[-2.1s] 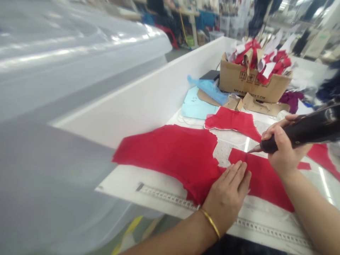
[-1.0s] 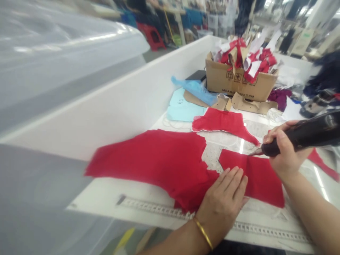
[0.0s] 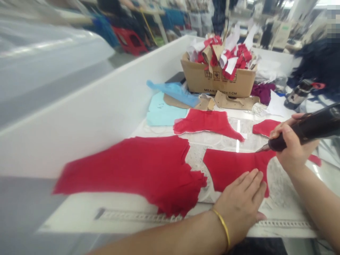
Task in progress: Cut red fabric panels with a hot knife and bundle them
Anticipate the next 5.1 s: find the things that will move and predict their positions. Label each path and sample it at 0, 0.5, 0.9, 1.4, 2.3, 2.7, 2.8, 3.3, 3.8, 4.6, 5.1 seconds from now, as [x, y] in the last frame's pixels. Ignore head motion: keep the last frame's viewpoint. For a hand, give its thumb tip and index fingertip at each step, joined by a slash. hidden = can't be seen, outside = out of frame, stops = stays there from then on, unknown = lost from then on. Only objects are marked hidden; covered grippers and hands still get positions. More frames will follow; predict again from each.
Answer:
black hot knife: [307, 128] [311, 129] [312, 128] [324, 126] [332, 143] [335, 150] stops
red fabric panel: [234, 167] [234, 167] [234, 167] [234, 167] [251, 175] [243, 189] [237, 192] [182, 140] [148, 165] [132, 162] [132, 162]
red fabric panel: [266, 128] [266, 128] [266, 128] [266, 128] [266, 128] [266, 128] [266, 128] [266, 128] [266, 128] [266, 128] [277, 132]
left hand: [268, 216]/[263, 182] [274, 202]/[268, 171] [276, 201]/[268, 172] [274, 202]/[269, 173] [231, 161]/[226, 168] [224, 180]/[213, 187] [217, 186]/[209, 191] [119, 140]/[143, 140] [69, 175]/[94, 177] [209, 145]/[212, 148] [251, 132]/[249, 136]
right hand: [282, 125]/[293, 119] [286, 126]/[296, 119] [284, 125]/[291, 123] [296, 122]/[308, 116] unknown

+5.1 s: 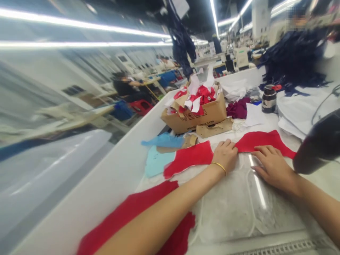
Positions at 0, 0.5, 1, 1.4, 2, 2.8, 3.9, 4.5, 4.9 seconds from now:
red fabric panel: [261, 140] [260, 142] [246, 184] [238, 190] [235, 191] [231, 192] [232, 199] stops
sheer red mesh panel: [190, 157] [190, 157] [190, 157] [190, 157] [190, 157] [190, 157] [201, 158] [237, 175] [240, 185]
left hand: [235, 151]/[235, 155] [235, 152]/[236, 156] [206, 214]/[215, 209] [220, 233]/[226, 211] outside/[306, 217] [275, 231]/[261, 194] [219, 172]/[218, 173] [206, 200]/[208, 205] [207, 214]/[212, 215]
right hand: [252, 164]/[250, 154] [257, 155]/[256, 154] [264, 152]/[259, 151] [262, 155]/[258, 155] [262, 154]/[259, 155] [245, 165]/[244, 165] [234, 165]/[237, 168] [289, 197]/[288, 197] [298, 208]/[303, 216]

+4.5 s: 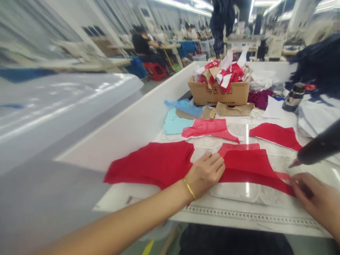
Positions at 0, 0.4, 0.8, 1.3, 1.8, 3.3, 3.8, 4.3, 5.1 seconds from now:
black hot knife: [321, 146] [321, 146] [321, 146] [321, 146] [326, 118] outside [332, 129] [314, 119] [267, 140]
sheer red mesh panel: [245, 156] [247, 164] [248, 166] [246, 165] [234, 166] stops
left hand: [222, 163]/[220, 169] [223, 173]/[224, 177] [227, 177]/[227, 182] [226, 177]/[228, 178] [290, 221]/[292, 200] [271, 201]/[270, 172] [271, 194]/[264, 165] [272, 197]/[265, 166] [261, 223]/[250, 182]
right hand: [294, 182]/[293, 182] [299, 192]/[301, 199] [303, 192]/[303, 200] [306, 194]/[303, 198] [293, 138]/[310, 129] [312, 141]/[325, 135] unknown

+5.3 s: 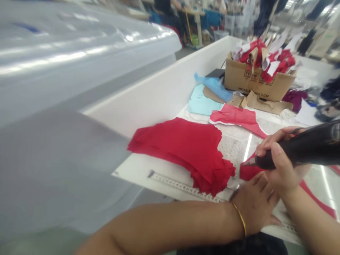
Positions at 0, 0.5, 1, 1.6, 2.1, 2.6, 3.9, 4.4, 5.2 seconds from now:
black hot knife: [305, 147] [303, 161] [309, 165] [323, 125] [324, 126] [312, 123] [314, 124] [304, 122] [305, 131]
left hand: [285, 228]/[279, 188] [287, 221]/[281, 191] [287, 225]/[277, 186] [277, 215]/[270, 175] [252, 166]/[257, 162] [259, 149]/[261, 146] [253, 157]/[261, 154] [256, 168]/[260, 157] [265, 205]/[266, 175]
right hand: [269, 144]/[285, 131] [269, 152]/[280, 142] [279, 153]/[293, 145] [292, 121]/[302, 116] [294, 121]/[308, 116] [288, 125]/[301, 118] [293, 124]/[304, 117] [283, 120]/[294, 114] [281, 126]/[289, 124]

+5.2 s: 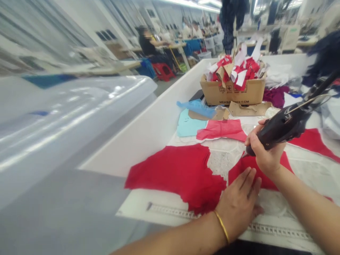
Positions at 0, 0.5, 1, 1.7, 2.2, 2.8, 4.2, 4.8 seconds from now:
black hot knife: [282, 127] [284, 131] [286, 130] [304, 119] [303, 118] [312, 119] [283, 165] [296, 170]
left hand: [265, 212]/[260, 180] [266, 214]/[257, 179] [270, 215]/[262, 179] [274, 190]/[264, 161] [275, 191]/[264, 161] [274, 191]/[263, 162] [253, 167]/[261, 162] [250, 175]/[264, 163]
right hand: [249, 133]/[257, 128] [245, 140]/[257, 129] [248, 136]/[260, 125] [270, 124]/[282, 116] [268, 125]/[274, 121] [280, 122]/[287, 119] [249, 167]/[255, 155] [275, 164]/[287, 152]

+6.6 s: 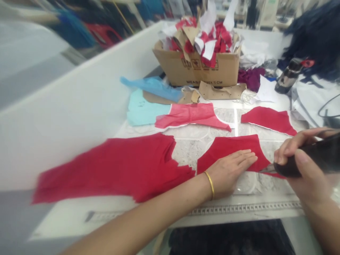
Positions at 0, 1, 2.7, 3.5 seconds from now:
black hot knife: [313, 157] [328, 162] hidden [325, 152]
red fabric panel: [234, 149] [234, 149] [182, 137] [148, 162]
sheer red mesh panel: [234, 149] [234, 149] [182, 137] [148, 162]
left hand: [236, 175]/[257, 160] [232, 170]/[257, 159] [132, 114]/[131, 114] [100, 158]/[116, 157]
right hand: [292, 148]/[307, 135] [308, 151]/[326, 140] [232, 157]/[242, 154] [255, 135]/[254, 133]

